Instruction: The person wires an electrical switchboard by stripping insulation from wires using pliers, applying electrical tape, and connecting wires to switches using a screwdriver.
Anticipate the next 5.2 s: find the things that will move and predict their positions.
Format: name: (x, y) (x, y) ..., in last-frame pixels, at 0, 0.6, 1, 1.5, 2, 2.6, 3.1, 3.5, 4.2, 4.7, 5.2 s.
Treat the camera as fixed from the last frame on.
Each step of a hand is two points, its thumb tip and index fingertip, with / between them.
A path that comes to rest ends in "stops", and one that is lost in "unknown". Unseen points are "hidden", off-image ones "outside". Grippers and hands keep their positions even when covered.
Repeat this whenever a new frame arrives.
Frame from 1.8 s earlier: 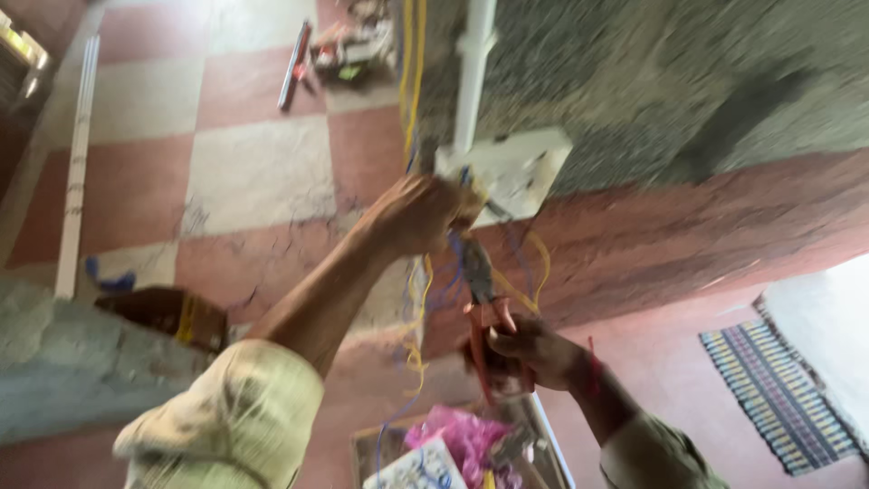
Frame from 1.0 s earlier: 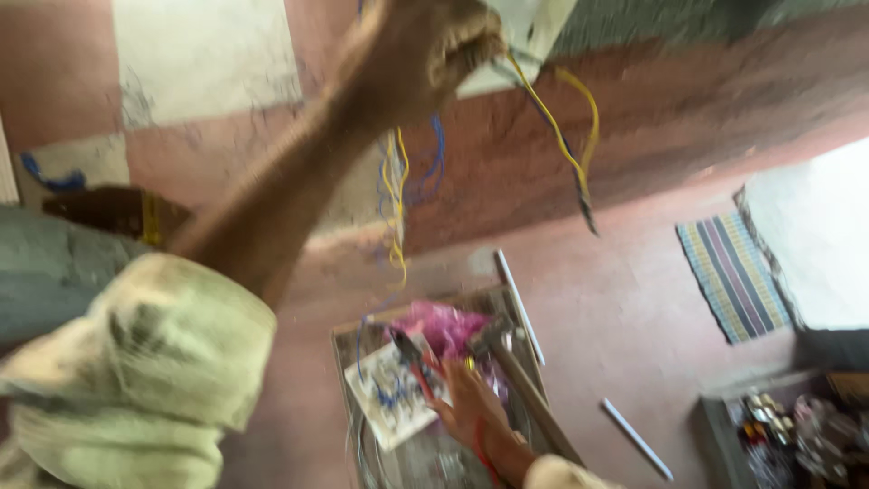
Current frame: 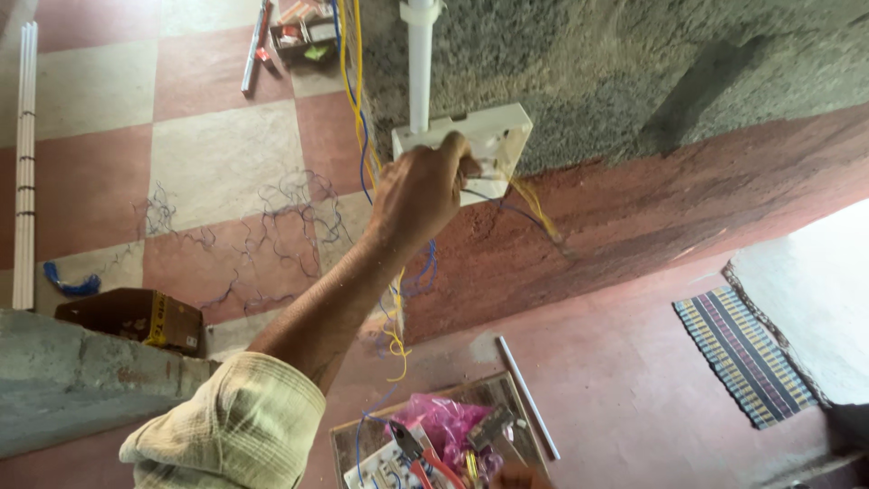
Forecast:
black electrical tape roll: hidden (465, 289) (483, 238) (490, 231) (476, 229) (478, 231) (463, 243) (475, 245) (478, 223) (473, 183) (477, 212)
joined yellow and blue wires: (524, 201) (527, 226) (535, 227) (536, 211) (544, 209) (533, 235) (540, 229) (535, 221) (542, 216) (559, 194) (547, 200)
left hand: (462, 160)/(465, 155) (450, 212)/(472, 212) (468, 226)/(485, 209) (456, 218)/(471, 208) (461, 209)/(463, 208) (467, 222)/(460, 214) (450, 222)/(449, 218) (468, 207)/(465, 197) (441, 180)/(450, 171) (434, 188)/(438, 162) (451, 192)/(456, 182)
right hand: (490, 409)/(478, 401) (465, 318)/(459, 308) (477, 272)/(479, 253) (480, 258)/(489, 240) (469, 253)/(470, 243) (469, 261)/(475, 240) (491, 222)/(475, 206) (500, 252)/(483, 251) (476, 245)/(478, 215) (481, 211)/(476, 188) (489, 218)/(505, 212)

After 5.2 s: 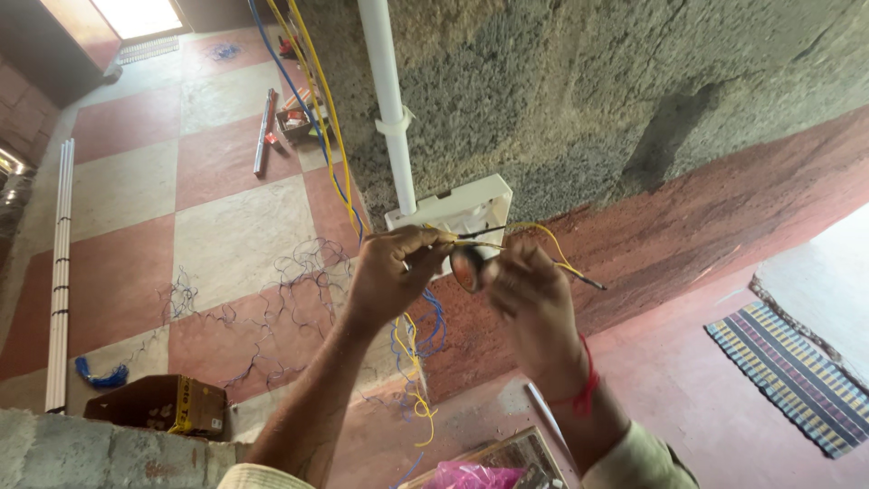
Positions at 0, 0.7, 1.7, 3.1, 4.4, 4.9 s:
black electrical tape roll: (470, 268) (473, 237) (471, 244) (466, 277) (453, 263) (448, 245)
joined yellow and blue wires: (538, 249) (562, 228) (553, 238) (546, 239) (539, 265) (530, 265)
left hand: (444, 250)/(448, 239) (443, 238)/(454, 247) (450, 259)/(450, 258) (448, 280)/(451, 259) (446, 288)/(443, 274) (435, 262)/(426, 267)
right hand: (483, 272)/(497, 265) (487, 261)/(484, 237) (477, 275)/(479, 249) (490, 287)/(461, 275) (497, 284)/(471, 264) (451, 286)/(462, 244)

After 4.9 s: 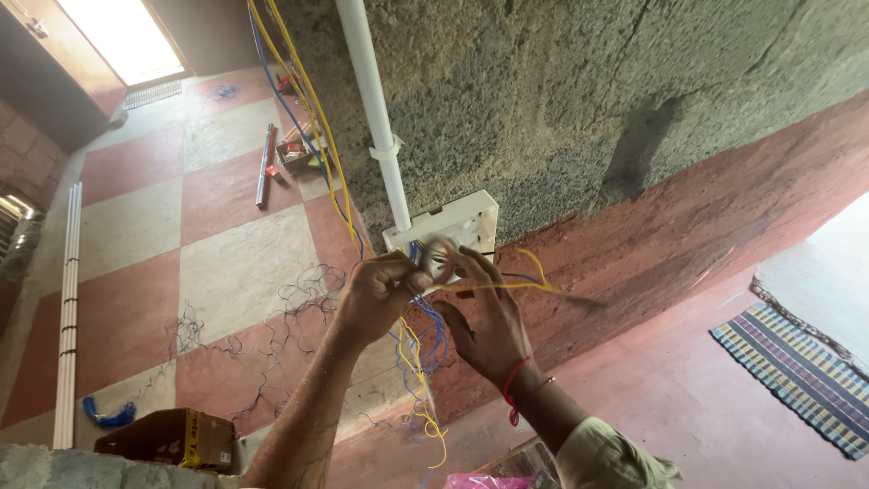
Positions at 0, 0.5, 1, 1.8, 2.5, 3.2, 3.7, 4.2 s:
black electrical tape roll: (439, 259) (454, 297) (451, 279) (454, 275) (473, 310) (464, 285) (466, 287) (454, 319)
joined yellow and blue wires: (519, 276) (509, 300) (514, 286) (487, 286) (513, 292) (518, 296) (517, 287) (512, 303)
left hand: (428, 277)/(420, 282) (434, 283)/(436, 272) (440, 278)/(428, 285) (442, 297)/(442, 291) (449, 292)/(449, 278) (447, 301)/(444, 289) (455, 296)/(449, 285) (454, 302)/(450, 292)
right hand: (444, 299)/(452, 259) (466, 308)/(457, 292) (471, 302)/(468, 288) (512, 302)/(508, 267) (489, 307)/(467, 306) (471, 315)/(475, 291) (507, 329)/(496, 302) (450, 328)/(453, 281)

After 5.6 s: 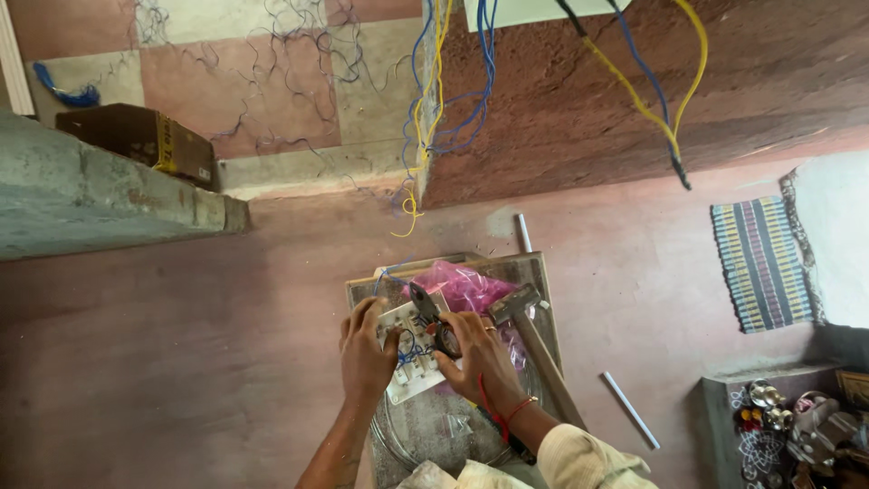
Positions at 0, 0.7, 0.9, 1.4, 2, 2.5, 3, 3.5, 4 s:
red-handled pliers: (433, 319) (433, 319) (433, 319) (417, 369) (524, 380) (518, 371) (435, 389) (481, 419) (499, 385)
black electrical tape roll: hidden (337, 426) (362, 421) (357, 422) hidden hidden (317, 299) (344, 285) (359, 291)
white switch panel with blue wires: (413, 349) (413, 349) (413, 349) (394, 401) (350, 398) (341, 295) (338, 260) (361, 253) (363, 259)
yellow tester screwdriver: hidden (471, 390) (473, 378) (435, 365) (535, 371) (527, 365) (449, 388) (498, 417) hidden
wooden-handled hammer: (538, 350) (538, 350) (538, 350) (538, 350) (538, 350) (509, 421) (436, 386) stops
black and yellow hand tool: (500, 427) (500, 427) (500, 427) (500, 427) (500, 427) (500, 427) (500, 427) (475, 397) (455, 373)
left hand: (396, 329)/(380, 302) (365, 411)/(358, 419) (388, 411)/(369, 423) (375, 420)/(365, 410) (330, 439)/(335, 424) (345, 330)/(337, 317) (341, 293)/(333, 282) (362, 279)/(357, 266) (372, 287)/(366, 279)
right hand: (438, 358)/(443, 316) (478, 391)/(482, 389) (468, 386)/(483, 389) (420, 396)/(440, 366) (520, 387)/(533, 392) (510, 397)/(523, 388) (446, 408)/(456, 406) (501, 443)/(509, 426) (501, 387)/(520, 394)

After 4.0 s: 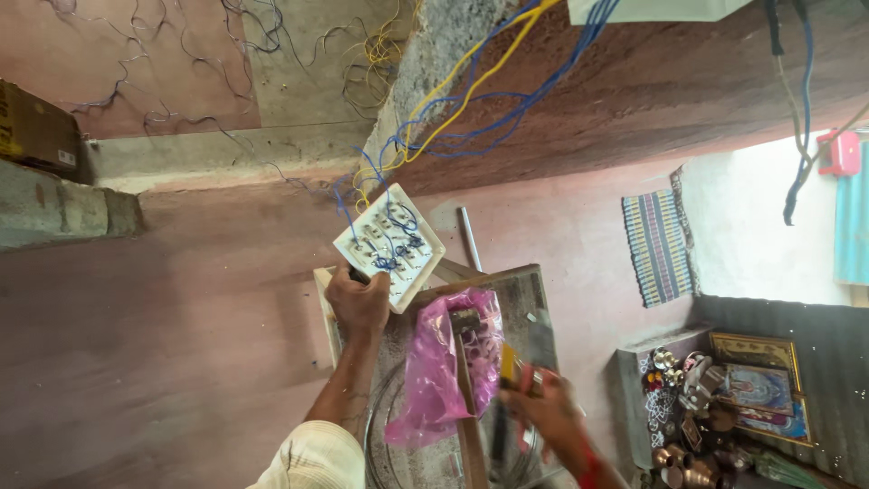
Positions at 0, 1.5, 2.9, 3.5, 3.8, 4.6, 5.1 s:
red-handled pliers: (524, 405) (428, 420) (386, 370) (433, 356) (469, 400) (555, 282) (593, 374)
white switch panel with blue wires: (390, 247) (451, 328) (313, 373) (384, 346) (400, 400) (512, 421) (510, 404)
yellow tester screwdriver: hidden (444, 419) hidden hidden hidden hidden (573, 419)
left hand: (378, 272)/(368, 259) (411, 340)/(416, 335) (276, 386)/(287, 350) (341, 353)/(345, 348) (357, 382)/(364, 373) (416, 392)/(428, 378) (421, 372)/(420, 358)
right hand: (511, 397)/(528, 405) (462, 368)/(467, 363) (372, 370)/(373, 379) (403, 368)/(411, 380) (431, 365)/(435, 377) (536, 284)/(526, 291) (582, 380)/(565, 378)

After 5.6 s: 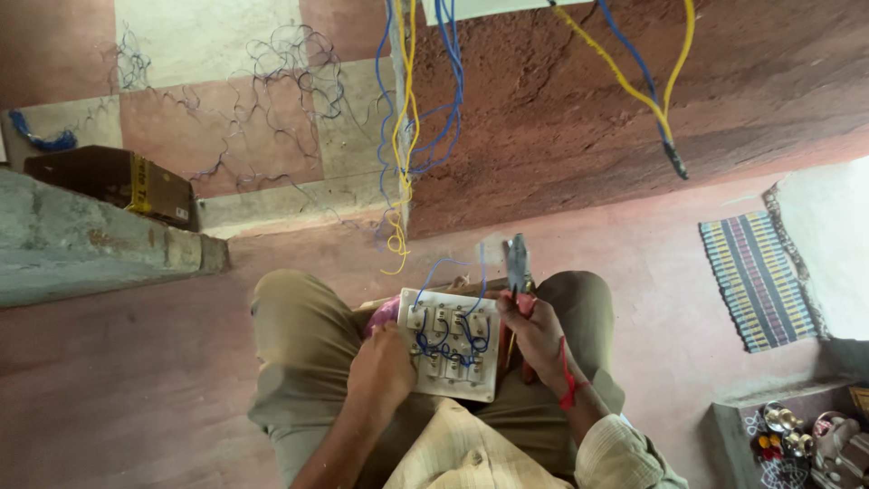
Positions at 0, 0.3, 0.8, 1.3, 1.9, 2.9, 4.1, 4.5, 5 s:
red-handled pliers: (519, 289) (521, 289) (590, 342) (563, 341) (455, 344) (411, 320) (586, 262) (648, 145) (621, 152)
yellow tester screwdriver: (509, 345) (508, 342) hidden hidden (478, 356) stops
joined yellow and blue wires: (633, 61) (633, 61) (633, 61) (633, 61) (633, 61) (633, 61) (633, 61) (554, 103) (548, 112)
left hand: (403, 356)/(396, 327) (438, 338)/(423, 290) (520, 282)/(516, 263) (512, 303)/(515, 300) (452, 311)/(470, 314) (413, 293)/(424, 291) (575, 189)/(584, 167) (512, 212)/(517, 188) (479, 176)/(498, 151)
right hand: (502, 301)/(496, 308) (506, 301)/(493, 302) (577, 341)/(564, 335) (556, 349)/(542, 354) (499, 344)/(485, 341) (458, 355)/(458, 322) (559, 291)/(549, 275) (579, 198)/(573, 179) (535, 178)/(550, 175)

